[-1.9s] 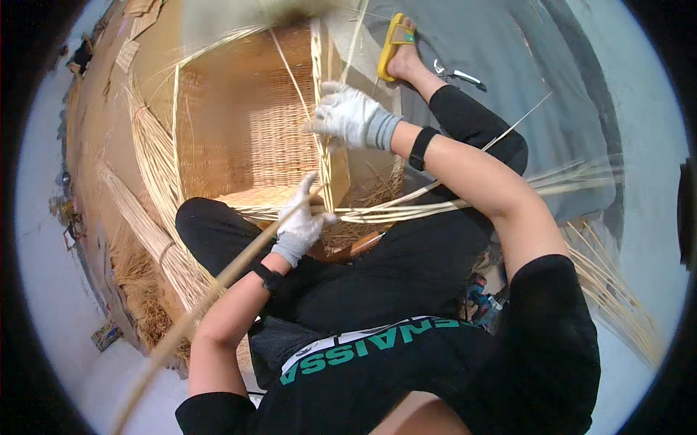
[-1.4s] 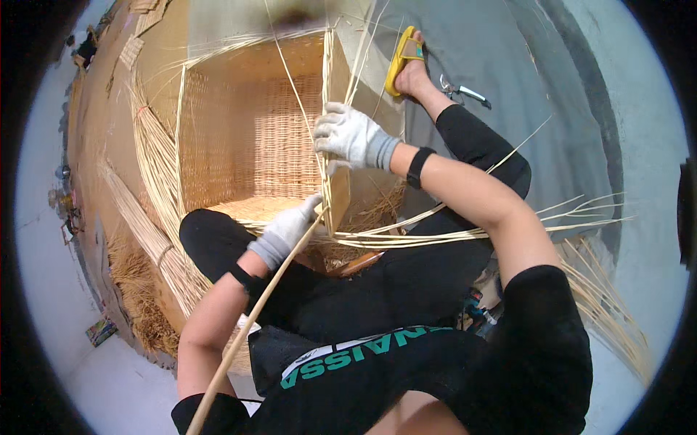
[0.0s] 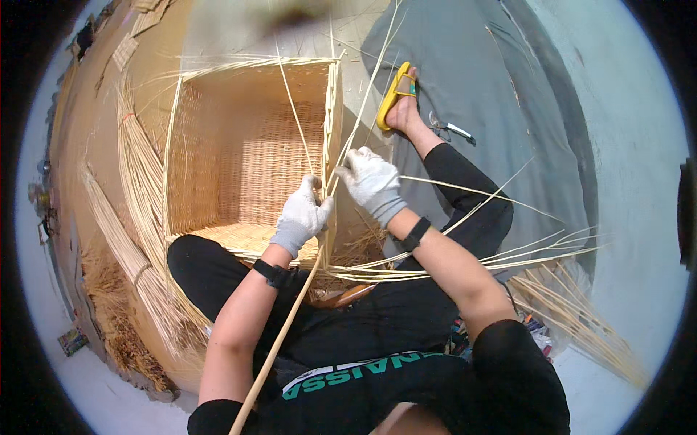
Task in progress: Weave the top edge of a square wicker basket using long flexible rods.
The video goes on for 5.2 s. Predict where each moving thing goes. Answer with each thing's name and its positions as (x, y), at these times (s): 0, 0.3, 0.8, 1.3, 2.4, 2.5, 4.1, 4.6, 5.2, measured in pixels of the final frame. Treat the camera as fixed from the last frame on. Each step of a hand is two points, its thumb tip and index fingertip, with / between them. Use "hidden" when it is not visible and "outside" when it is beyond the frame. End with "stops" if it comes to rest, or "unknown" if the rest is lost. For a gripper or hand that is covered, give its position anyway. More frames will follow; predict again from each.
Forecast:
square wicker basket: (253, 161) (249, 161) (259, 152) (259, 152) (252, 157) (253, 158) (259, 147) (268, 152) (265, 152)
thin willow weaving rod: (468, 189) (465, 197) (470, 225) (420, 115) (411, 104) (421, 100) (388, 126) (393, 141) (400, 123)
left hand: (330, 199)/(318, 182) (332, 180)/(330, 181) (332, 176)/(332, 179) (330, 181)/(324, 181) (341, 197)/(334, 196) (343, 196)/(336, 195) (315, 172)/(312, 167) (318, 187)/(312, 183) (310, 188)/(310, 189)
right hand: (340, 173)/(351, 165) (346, 178)/(344, 170) (342, 182)/(340, 173) (349, 191)/(351, 189) (346, 184)/(358, 179) (348, 184)/(360, 180) (309, 179)/(322, 155) (317, 192)/(324, 176) (314, 193)/(318, 179)

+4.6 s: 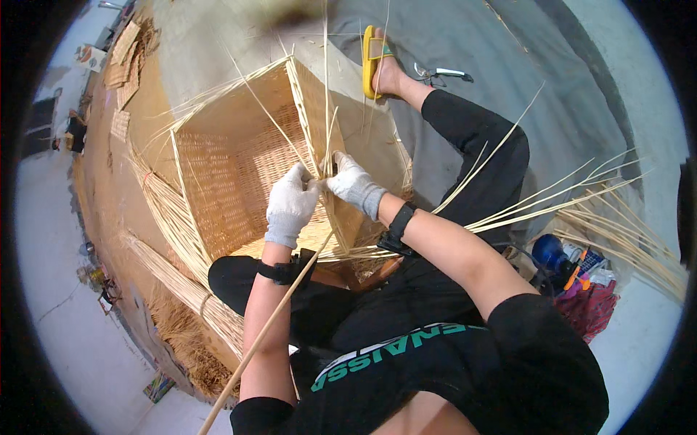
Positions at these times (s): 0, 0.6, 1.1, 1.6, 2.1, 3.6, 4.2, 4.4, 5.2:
thin willow weaving rod: (372, 109) (372, 88) (374, 86) hidden hidden hidden hidden hidden hidden
left hand: (313, 180)/(307, 178) (307, 183)/(309, 183) (317, 172)/(316, 167) (323, 177)/(324, 174) (320, 181)/(319, 179) (324, 180)/(322, 182) (326, 175)/(330, 176) (328, 173)/(330, 175) (326, 171)/(327, 166)
right hand: (320, 183)/(322, 166) (316, 185)/(317, 171) (326, 185)/(328, 167) (342, 254)/(350, 239) (333, 243)/(348, 227) (317, 154)/(326, 150) (324, 146)/(329, 142) (328, 144)/(332, 138) (324, 151)/(325, 141)

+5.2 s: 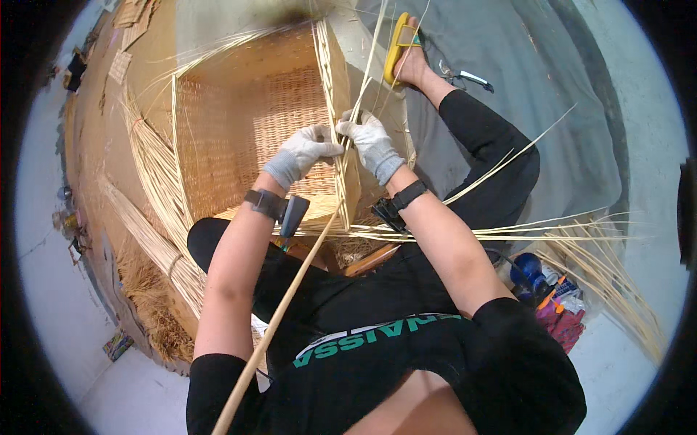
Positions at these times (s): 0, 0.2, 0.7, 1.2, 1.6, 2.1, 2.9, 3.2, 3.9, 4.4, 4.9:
square wicker basket: (261, 128) (272, 122) (268, 128) (263, 125) (253, 141) (248, 135) (247, 132) (246, 135) (248, 142) (253, 131) (262, 123)
long thick willow rod: (274, 321) (274, 321) (191, 290) (274, 274) (306, 213) (219, 126) (449, 109) (360, 233) outside (263, 157) (309, 124)
left hand: (340, 144)/(341, 139) (334, 148)/(327, 134) (350, 172)/(326, 123) (353, 170)/(333, 126) (339, 163)/(327, 128) (295, 148)/(301, 139) (354, 148)/(340, 117) (352, 141)/(337, 110) (336, 132)/(317, 100) (270, 98)/(261, 71) (310, 134)/(323, 126)
right hand: (339, 123)/(343, 114) (352, 149)/(359, 134) (332, 216)/(346, 205) (331, 204)/(334, 190) (350, 154)/(335, 163) (290, 149)/(290, 154) (334, 54)/(341, 48) (326, 70)/(332, 57) (391, 52)/(392, 70) (316, 220)/(303, 162) (349, 141)/(345, 112)

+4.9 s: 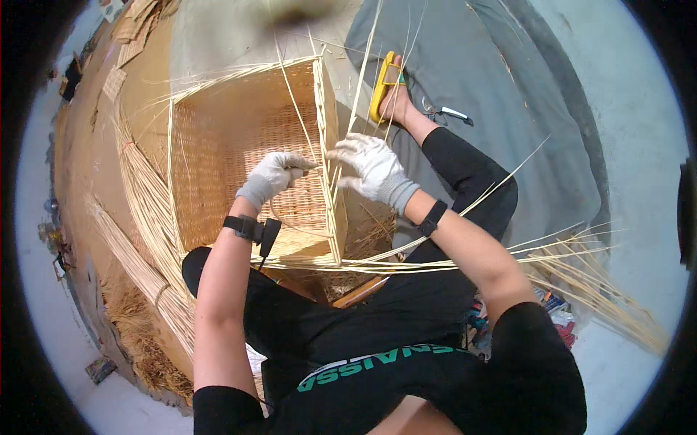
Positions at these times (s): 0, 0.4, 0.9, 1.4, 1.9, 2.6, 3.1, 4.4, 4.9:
square wicker basket: (256, 163) (255, 159) (259, 155) (254, 163) (250, 164) (251, 165) (246, 171) stops
long thick willow rod: (305, 169) (308, 178) (319, 172) (345, 176) (336, 135) (342, 148) hidden hidden hidden
left hand: (298, 174)/(310, 166) (299, 182)/(311, 175) (307, 169)/(301, 180) (332, 141)/(306, 150) (339, 226)/(315, 220) (340, 170)/(319, 140) (339, 170)/(319, 141) (329, 139)/(326, 139) (334, 158)/(334, 147)
right hand: (337, 182)/(332, 154) (344, 186)/(333, 161) (342, 179)/(346, 154) (366, 168)/(371, 169) (332, 135)/(347, 134) (323, 131)/(331, 123) (324, 150)/(314, 127) (347, 184)/(346, 181) (365, 165)/(363, 156)

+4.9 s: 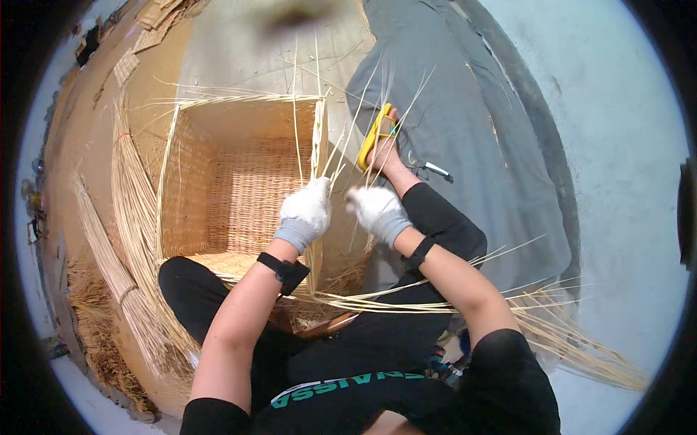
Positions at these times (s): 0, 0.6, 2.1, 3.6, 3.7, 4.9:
square wicker basket: (242, 190) (245, 187) (258, 182) (249, 184) stops
left hand: (325, 197)/(326, 187) (330, 203)/(324, 202) (299, 193)/(295, 192) (312, 202)/(314, 200) (313, 203)/(314, 201) (330, 182)/(314, 145)
right hand: (350, 208)/(350, 199) (355, 189)/(351, 183) (300, 201)/(318, 177) (304, 236)/(324, 232) (298, 251)/(324, 244) (300, 230)/(320, 218)

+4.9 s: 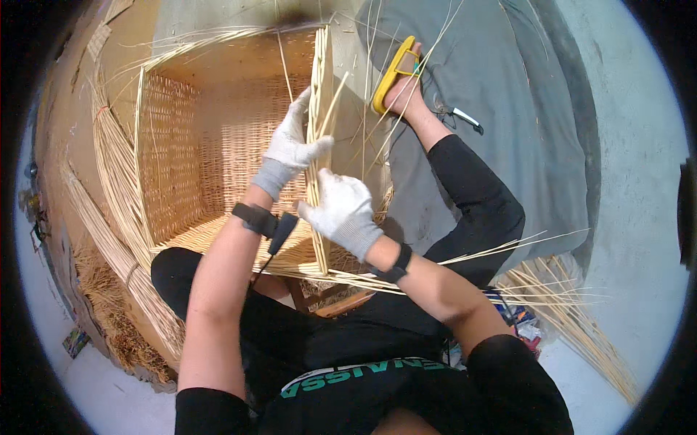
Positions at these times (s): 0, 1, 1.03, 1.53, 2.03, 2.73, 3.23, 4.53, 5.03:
left hand: (335, 140)/(312, 90) (330, 136)/(307, 94) (332, 135)/(308, 95) (330, 126)/(319, 119) (329, 128)/(320, 125) (330, 130)/(331, 125) (314, 121)/(307, 124) (308, 117)/(310, 121) (304, 117)/(311, 124)
right hand: (300, 202)/(324, 184) (321, 113)/(320, 100) (322, 114)/(322, 100) (339, 116)/(346, 110) (341, 114)/(346, 107) (336, 112)/(335, 115) (328, 107)/(334, 101) (307, 143)/(317, 109) (303, 202)/(327, 185)

